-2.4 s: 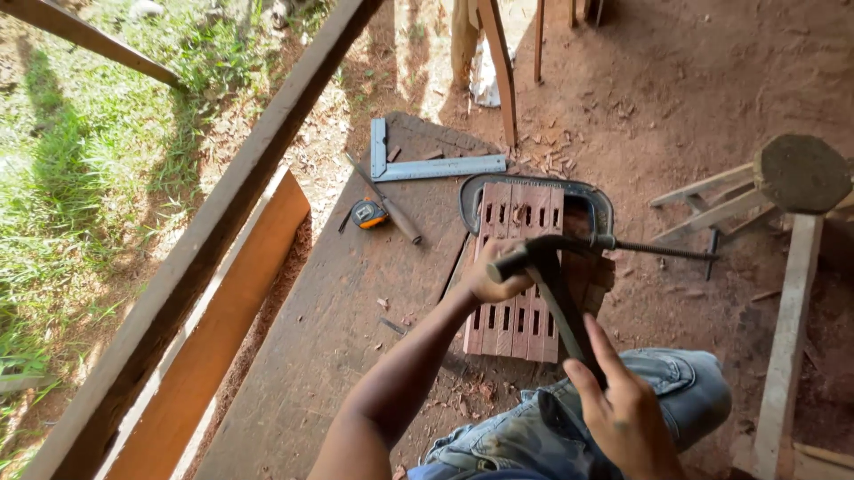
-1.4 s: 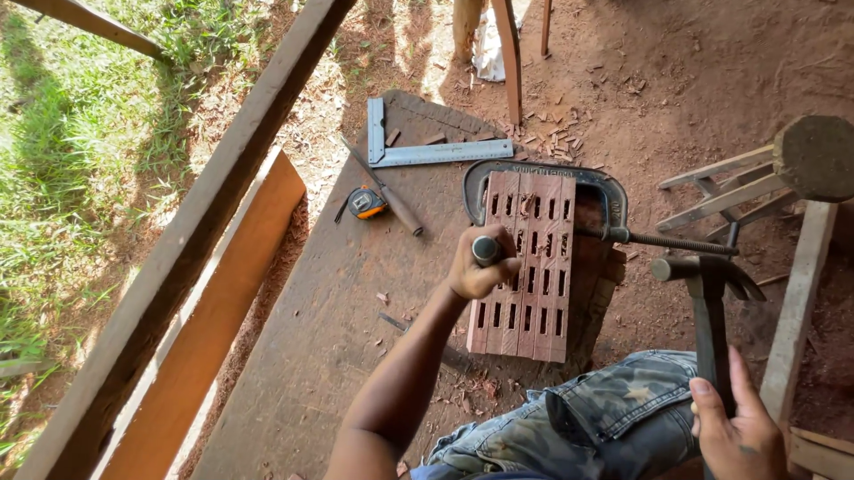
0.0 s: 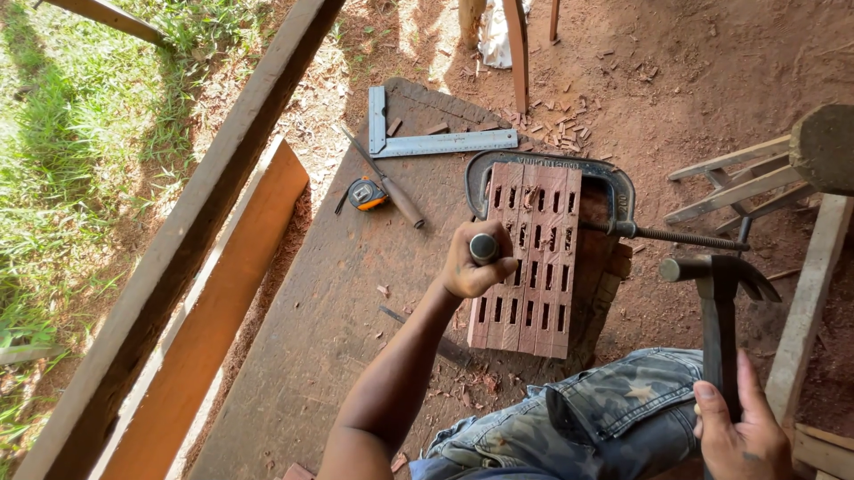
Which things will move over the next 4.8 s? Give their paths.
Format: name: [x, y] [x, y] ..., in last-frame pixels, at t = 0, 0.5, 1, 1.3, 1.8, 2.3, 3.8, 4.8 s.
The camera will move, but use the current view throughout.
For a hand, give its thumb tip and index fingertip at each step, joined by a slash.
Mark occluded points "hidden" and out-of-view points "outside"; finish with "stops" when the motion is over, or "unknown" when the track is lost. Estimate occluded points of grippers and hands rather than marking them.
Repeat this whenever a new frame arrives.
black claw hammer: [719, 324] [719, 323] [718, 323] [720, 323] [713, 320] [713, 321] [552, 285] [701, 333]
wide chisel with metal-capped dark handle: [484, 249] [494, 249] [496, 244] [505, 226] [493, 237] [491, 241] hidden [500, 225]
left hand: [513, 265]/[502, 261] [522, 267]/[512, 262] [523, 259]/[511, 256] [528, 228]/[519, 228] [516, 238]/[509, 234] [516, 240]/[508, 236] [528, 261]/[521, 260] [533, 232]/[517, 235]
right hand: [701, 390]/[734, 350] [702, 391]/[734, 348] [701, 389]/[737, 349] [703, 389]/[740, 350] [697, 390]/[735, 351] [695, 390]/[735, 350] [579, 361]/[596, 301] [688, 401]/[715, 364]

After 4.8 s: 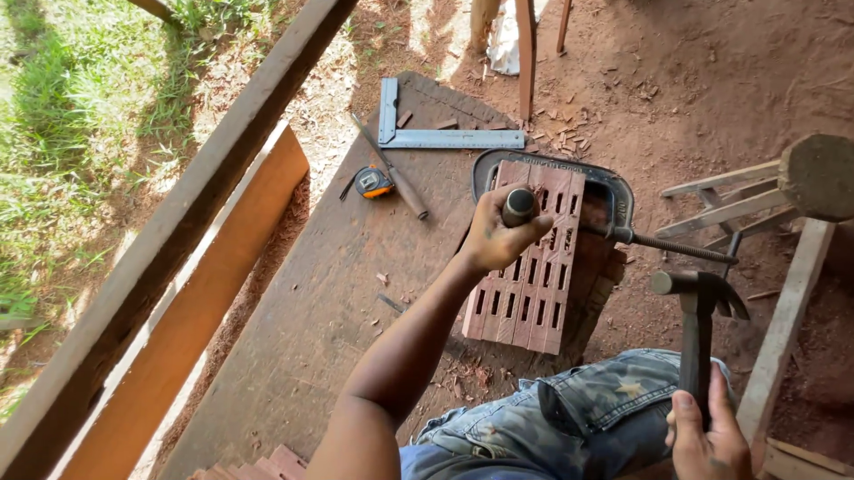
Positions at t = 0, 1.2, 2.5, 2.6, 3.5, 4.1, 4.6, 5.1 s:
black claw hammer: [697, 336] [677, 325] [578, 274] [564, 286] [565, 286] [704, 333] [708, 328] [700, 332]
wide chisel with metal-capped dark handle: [515, 216] [505, 229] hidden hidden hidden [404, 255] [426, 274] [426, 274]
narrow chisel with brown wooden handle: [398, 308] [398, 308] [398, 308] [398, 308] [398, 308] [398, 308] [449, 334] [459, 310]
left hand: [548, 225]/[531, 227] [535, 243]/[517, 243] [528, 249]/[526, 244] [526, 249]/[522, 245] [552, 257]/[553, 248] [447, 251]/[452, 252] [447, 336]/[462, 322] [448, 304]/[451, 291]
right hand: [681, 400]/[708, 366] [668, 396]/[697, 349] [634, 445]/[651, 387] [652, 432]/[670, 374] [595, 359]/[614, 310] [688, 396]/[715, 362] [691, 397]/[724, 364] [681, 400]/[718, 366]

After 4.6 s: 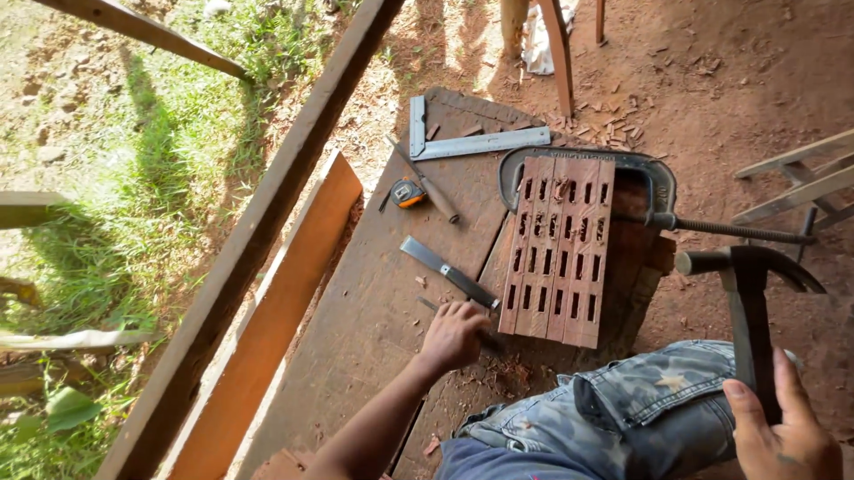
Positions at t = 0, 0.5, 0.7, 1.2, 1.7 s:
black claw hammer: [750, 317] [743, 322] [737, 331] [735, 327] [736, 323]
narrow chisel with brown wooden handle: [463, 327] [460, 297] [469, 246] [516, 231] [518, 237]
left hand: [474, 334]/[490, 320] [469, 300]/[470, 287] [498, 250]/[490, 236] [550, 235]/[541, 242] [553, 241]/[537, 252]

